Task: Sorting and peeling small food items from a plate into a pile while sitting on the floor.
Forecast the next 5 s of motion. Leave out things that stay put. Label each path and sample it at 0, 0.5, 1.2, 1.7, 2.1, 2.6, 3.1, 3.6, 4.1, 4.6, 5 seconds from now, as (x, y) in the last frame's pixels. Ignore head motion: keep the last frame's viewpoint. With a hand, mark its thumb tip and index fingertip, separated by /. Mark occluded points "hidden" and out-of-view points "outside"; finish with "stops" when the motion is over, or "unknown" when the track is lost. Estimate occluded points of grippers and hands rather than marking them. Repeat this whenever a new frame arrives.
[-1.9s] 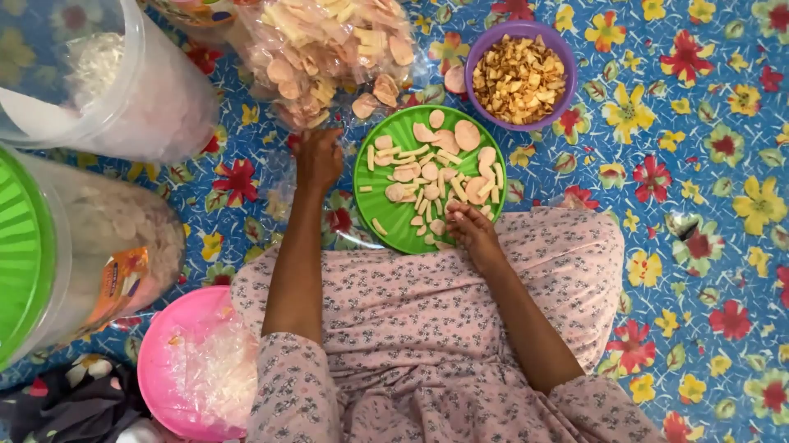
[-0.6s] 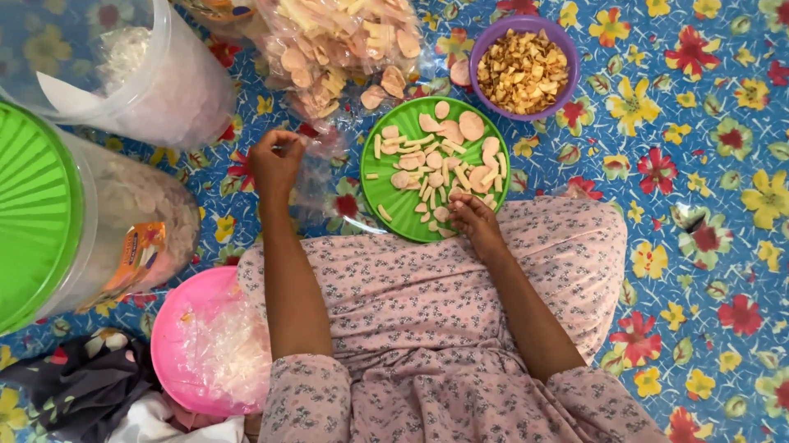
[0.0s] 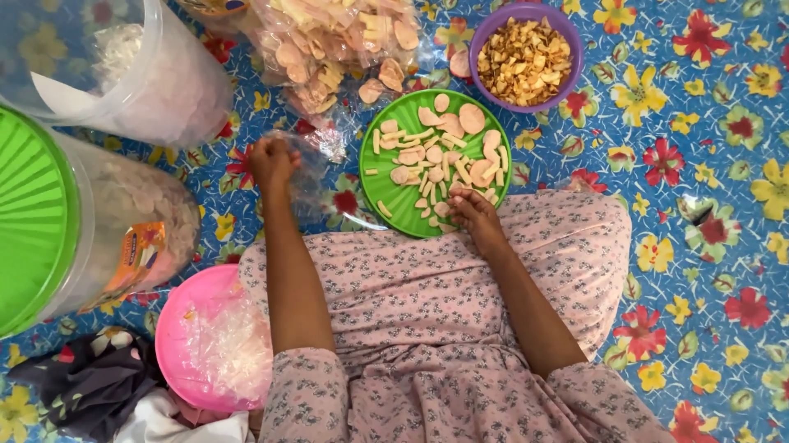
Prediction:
small clear plastic bag: (308, 160) (326, 134) (443, 193) (447, 188) (441, 182) (448, 191) (448, 198) stops
left hand: (277, 140)/(280, 143) (317, 140)/(316, 143) (427, 182)/(426, 179) (429, 188)/(424, 165) (413, 178)/(413, 163) (440, 191)/(439, 185) (449, 207)/(446, 200) (439, 198)/(436, 196) (443, 197)/(439, 196) (434, 187)/(439, 175) (445, 204)/(445, 187)
right hand: (457, 199)/(453, 192) (455, 199)/(453, 192) (459, 195)/(463, 202) (469, 187)/(470, 192) (463, 188)/(463, 187) (454, 197)/(457, 198) (443, 209)/(448, 208) (451, 200)/(454, 202) (453, 204)/(445, 201) (463, 200)/(460, 198) (460, 207)/(454, 197)

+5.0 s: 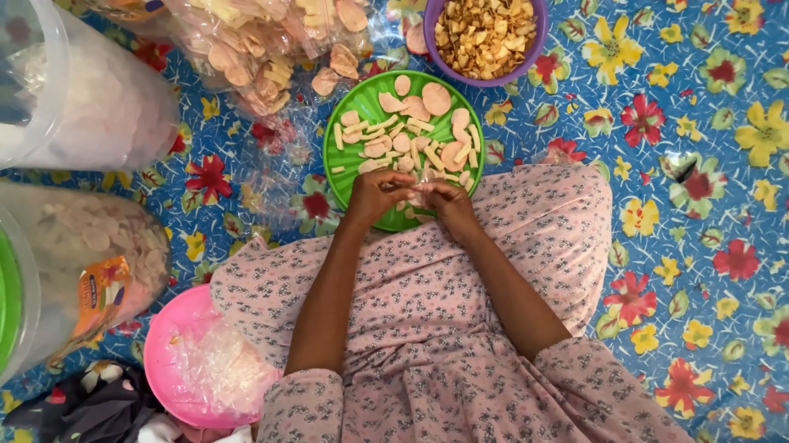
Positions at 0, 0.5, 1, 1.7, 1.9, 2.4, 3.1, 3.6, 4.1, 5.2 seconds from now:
small clear plastic bag: (418, 191) (401, 175) (392, 175) (387, 171) (387, 170) (387, 171) (408, 181) (409, 188) (411, 186) (414, 180)
handful of pink and yellow snack pieces: hidden hidden hidden hidden hidden (408, 151) (422, 176) (415, 189) stops
left hand: (413, 197)/(410, 179) (390, 179)/(386, 166) (382, 181)/(376, 166) (376, 176)/(369, 162) (376, 175)/(369, 162) (375, 175)/(371, 162) (393, 187)/(395, 173) (398, 190)/(403, 175) (406, 195)/(410, 176) (407, 188)/(409, 172)
right hand: (429, 198)/(421, 188) (442, 211)/(458, 171) (412, 199)/(423, 163) (406, 213)/(414, 182) (408, 184)/(414, 160) (411, 156)/(402, 151) (421, 180)/(428, 174) (416, 188)/(418, 181) (420, 184)/(423, 174) (424, 180)/(426, 175)

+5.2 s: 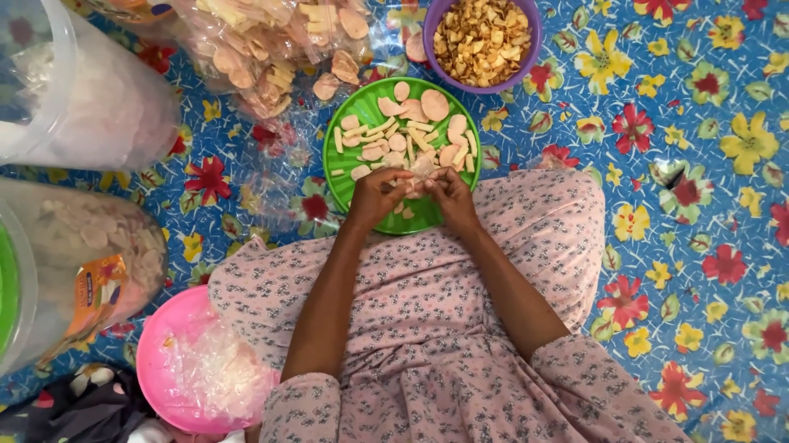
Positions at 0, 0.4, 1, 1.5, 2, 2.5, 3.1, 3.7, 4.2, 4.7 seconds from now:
small clear plastic bag: (417, 182) (400, 177) (404, 181) (413, 184) (412, 184) (410, 185) (408, 188) (407, 189) (403, 184) (372, 162)
handful of pink and yellow snack pieces: (417, 187) (421, 164) (420, 180) (420, 181) (417, 180) (414, 181) (413, 183) (405, 190) (398, 185) (367, 164)
left hand: (409, 190)/(412, 174) (382, 177)/(380, 161) (393, 181)/(389, 162) (403, 188)/(404, 169) (409, 199)/(409, 165) (407, 196)/(404, 168) (404, 195)/(393, 160) (398, 191)/(407, 173) (395, 187)/(397, 166) (377, 171)/(367, 149)
right hand: (426, 183)/(428, 177) (434, 170)/(433, 159) (424, 183)/(431, 172) (424, 180)/(428, 170) (424, 181)/(427, 169) (418, 186)/(424, 170) (419, 189)/(426, 175) (418, 194)/(426, 168) (428, 183)/(431, 161) (399, 175)/(390, 155)

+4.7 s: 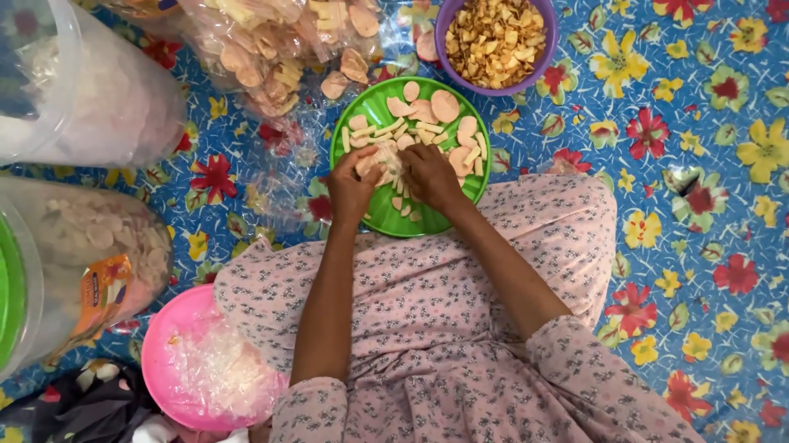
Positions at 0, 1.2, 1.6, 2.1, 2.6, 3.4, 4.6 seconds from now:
small clear plastic bag: (380, 162) (409, 188) (410, 190) (412, 191) (412, 198) (413, 204) (380, 162)
handful of pink and yellow snack pieces: (375, 164) (399, 188) (402, 188) (405, 190) (408, 204) (411, 210) (380, 164)
left hand: (385, 172)/(375, 149) (406, 197)/(414, 176) (411, 196)/(418, 175) (414, 193)/(417, 164) (413, 190)/(413, 182) (413, 199)/(410, 198) (368, 158)/(367, 146)
right hand: (407, 175)/(398, 155) (430, 188)/(432, 181) (427, 189)/(429, 181) (425, 192)/(433, 168) (420, 194)/(428, 171) (416, 203)/(422, 201) (432, 183)/(431, 181)

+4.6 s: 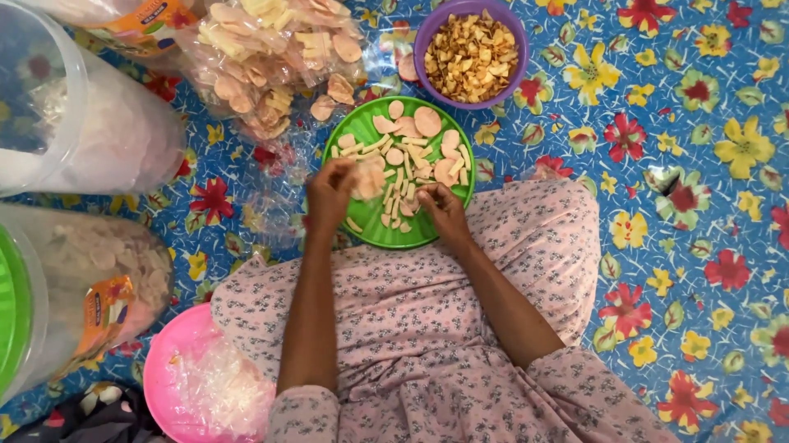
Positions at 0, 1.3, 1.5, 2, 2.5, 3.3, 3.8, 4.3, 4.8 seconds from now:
small clear plastic bag: (366, 178) (313, 105) stops
small clear plastic bag: hidden hidden hidden hidden (291, 162) (379, 192) (400, 212) (406, 195) (411, 196)
handful of pink and yellow snack pieces: (366, 181) (313, 105) stops
left hand: (354, 176)/(351, 164) (302, 169)/(280, 154) (302, 172)/(278, 150) (289, 163)/(286, 161) (290, 163)/(288, 164) (360, 185)/(358, 181) (387, 202)/(392, 195) (381, 190)/(383, 187) (405, 191)/(384, 160)
right hand: (417, 195)/(416, 193) (408, 203)/(409, 199) (409, 203)/(409, 199) (410, 201)/(410, 198) (411, 202)/(410, 198) (410, 202)/(407, 197) (409, 203)/(408, 202) (429, 183)/(425, 188) (428, 178)/(424, 184)

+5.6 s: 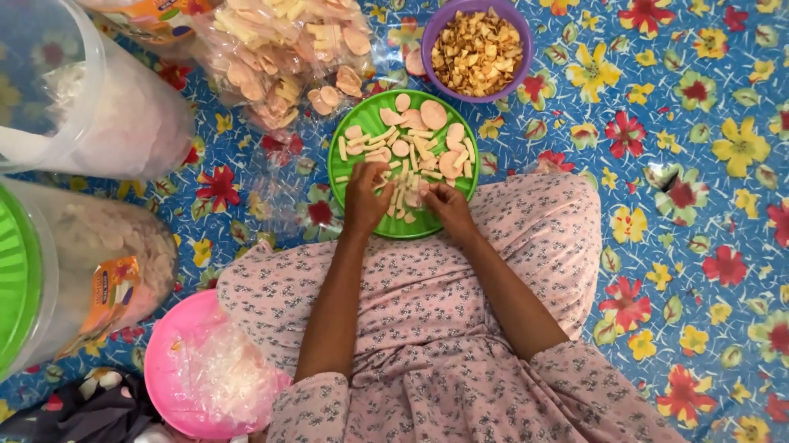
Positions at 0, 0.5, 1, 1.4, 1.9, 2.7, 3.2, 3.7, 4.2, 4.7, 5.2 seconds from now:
small clear plastic bag: (411, 193) (411, 202) (413, 195) (412, 193) (414, 186) (407, 190) (404, 189) (409, 193) (412, 197) (410, 202) (400, 215)
bunch of round pink chips: (450, 164) (450, 164) (450, 164) (450, 164) (450, 164) (447, 166) (445, 171) (429, 180) (422, 188) (418, 186) (414, 194)
left hand: (391, 183)/(387, 166) (413, 203)/(407, 201) (406, 193)/(402, 193) (405, 191)/(404, 187) (406, 189)/(405, 168) (395, 192)/(392, 177) (393, 192)/(391, 177) (401, 191)/(399, 176) (407, 191)/(406, 171) (416, 198)/(411, 168) (399, 188)/(399, 180)
right hand: (422, 195)/(421, 193) (411, 207)/(416, 208) (418, 197)/(423, 192) (420, 194)/(413, 191) (430, 193)/(427, 190) (446, 174)/(444, 159) (442, 173)/(443, 166) (438, 178)/(440, 169) (433, 180)/(431, 171) (425, 193)/(427, 167) (422, 203)/(422, 175)

